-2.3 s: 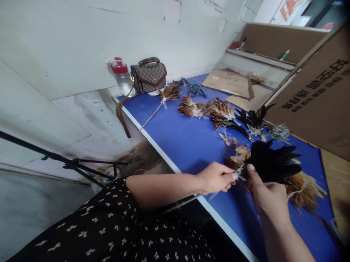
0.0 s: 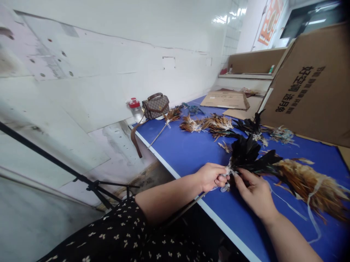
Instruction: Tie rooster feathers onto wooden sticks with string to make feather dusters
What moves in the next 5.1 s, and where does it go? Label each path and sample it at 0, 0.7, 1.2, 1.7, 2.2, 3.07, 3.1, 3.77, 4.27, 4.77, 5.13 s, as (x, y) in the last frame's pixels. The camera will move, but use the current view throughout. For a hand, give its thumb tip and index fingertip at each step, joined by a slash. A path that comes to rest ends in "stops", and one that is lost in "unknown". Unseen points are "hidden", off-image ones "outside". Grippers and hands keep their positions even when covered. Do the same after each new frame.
black feather duster on a wooden stick: (237, 163) (239, 165) (241, 158) (253, 172) (249, 172) (247, 172) stops
left hand: (233, 172)/(228, 173) (234, 174)/(230, 179) (236, 168)/(231, 173) (249, 184)/(240, 190) (240, 187)/(240, 181) (238, 182)/(234, 186) (238, 182)/(235, 186) (240, 179)/(232, 180) (234, 176)/(231, 181) (232, 177)/(228, 178) (237, 181)/(238, 185)
right hand: (233, 175)/(233, 172) (236, 167)/(239, 182) (238, 168)/(240, 182) (241, 168)/(240, 183) (240, 168)/(238, 181) (238, 168)/(240, 185) (238, 168)/(240, 185) (236, 169)/(242, 186) (236, 169)/(245, 190) stops

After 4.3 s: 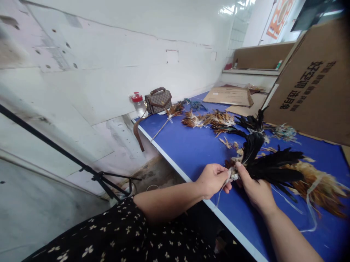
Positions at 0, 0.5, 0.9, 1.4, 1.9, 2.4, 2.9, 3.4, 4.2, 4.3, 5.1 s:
black feather duster on a wooden stick: (244, 164) (244, 165) (245, 165) (245, 166) (240, 161) (232, 145) (233, 149) (226, 145) (227, 145) (226, 145) (227, 142)
left hand: (234, 170)/(230, 175) (232, 172)/(228, 172) (237, 175)/(237, 179) (235, 178)/(229, 183) (234, 172)/(228, 179) (230, 155)/(224, 165) (233, 157)/(227, 165) (227, 152)/(223, 160) (226, 151)/(223, 161) (226, 150)/(223, 160) (222, 149)/(221, 158)
right hand: (237, 163)/(243, 184) (236, 164)/(243, 184) (236, 164)/(242, 183) (235, 166)/(236, 174) (249, 165)/(239, 167) (249, 165)/(250, 160) (234, 169)/(233, 173) (232, 172)/(234, 164) (226, 175)/(226, 177) (226, 175)/(225, 177) (234, 170)/(232, 168)

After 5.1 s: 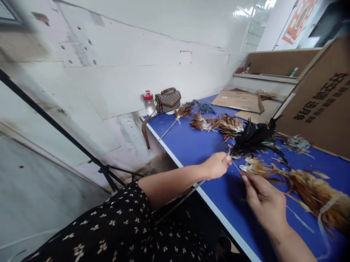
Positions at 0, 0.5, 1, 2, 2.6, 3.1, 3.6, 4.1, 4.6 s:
black feather duster on a wooden stick: (237, 149) (244, 174) (245, 175) (237, 137) (251, 147) (248, 153) (246, 159) (247, 164) (246, 165)
left hand: (231, 156)/(229, 165) (226, 180)/(232, 176) (232, 170)/(236, 166) (231, 143)/(225, 148) (248, 152)/(241, 157) (247, 157)/(241, 162) (247, 168)/(241, 170) (247, 172)/(242, 176) (245, 174)/(240, 177)
right hand: (244, 180)/(242, 177) (250, 170)/(248, 174) (235, 165)/(240, 172) unknown

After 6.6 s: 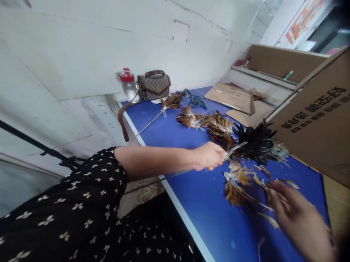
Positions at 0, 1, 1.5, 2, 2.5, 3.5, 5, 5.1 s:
black feather duster on a wooden stick: (236, 151) (237, 164) (234, 168) (234, 169) (233, 170) (229, 172) stops
long white plastic string: hidden (270, 210) (266, 207) (262, 204) (261, 204) (257, 201) stops
left hand: (226, 156)/(221, 159) (231, 173)/(225, 177) (229, 171)/(225, 178) (233, 168)/(230, 167) (228, 179)/(227, 179) (213, 172)/(221, 180) (218, 169)/(223, 171) (222, 174)/(227, 177)
right hand: (257, 192)/(260, 186) (231, 172)/(234, 178) (230, 173)/(233, 180) (229, 174)/(232, 181) (229, 175)/(230, 182) (223, 177)/(232, 190) stops

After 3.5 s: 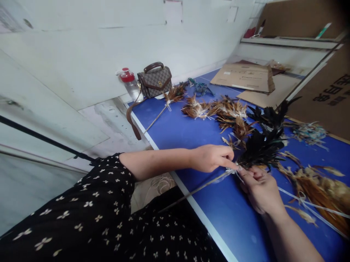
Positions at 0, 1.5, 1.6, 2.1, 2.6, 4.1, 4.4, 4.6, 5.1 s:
black feather duster on a wooden stick: (244, 162) (242, 160) (242, 161) (243, 162) (237, 160) stops
long white plastic string: (283, 191) (281, 190) (282, 190) (282, 190) (273, 183) (254, 150) (255, 154) stops
left hand: (225, 162)/(235, 170) (231, 159)/(237, 161) (236, 164)/(241, 167) (240, 168)/(238, 169) (232, 166)/(232, 168) (237, 174)/(236, 174) (237, 173)/(236, 173) (237, 172)/(235, 172) (236, 173)/(232, 170)
right hand: (237, 167)/(250, 180) (235, 165)/(249, 180) (234, 166)/(249, 180) (233, 167)/(248, 180) (230, 167)/(238, 170) unknown

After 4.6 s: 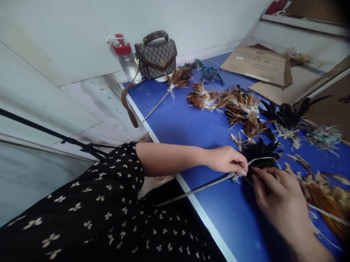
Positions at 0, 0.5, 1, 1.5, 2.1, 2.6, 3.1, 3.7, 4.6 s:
black feather duster on a wooden stick: (248, 166) (246, 165) (246, 163) (248, 163) (249, 163) (248, 162) (242, 159) (242, 161) (241, 169)
long white plastic string: (275, 159) (274, 159) (277, 163) (269, 169) (258, 169) (259, 165) (275, 168) (249, 163) (249, 163)
left hand: (246, 176)/(244, 175) (246, 177)/(241, 172) (240, 177)/(236, 173) (241, 177)/(237, 179) (242, 175)/(240, 179) (240, 173)/(238, 175) (228, 163)/(228, 163) (235, 168)/(231, 164) (255, 161)/(236, 162)
right hand: (252, 178)/(249, 171) (245, 183)/(245, 181) (249, 175)/(245, 171) (245, 174)/(242, 172) (248, 174)/(248, 177) (245, 178)/(246, 173) (251, 177)/(248, 177) (265, 168)/(260, 180) (256, 170)/(257, 186)

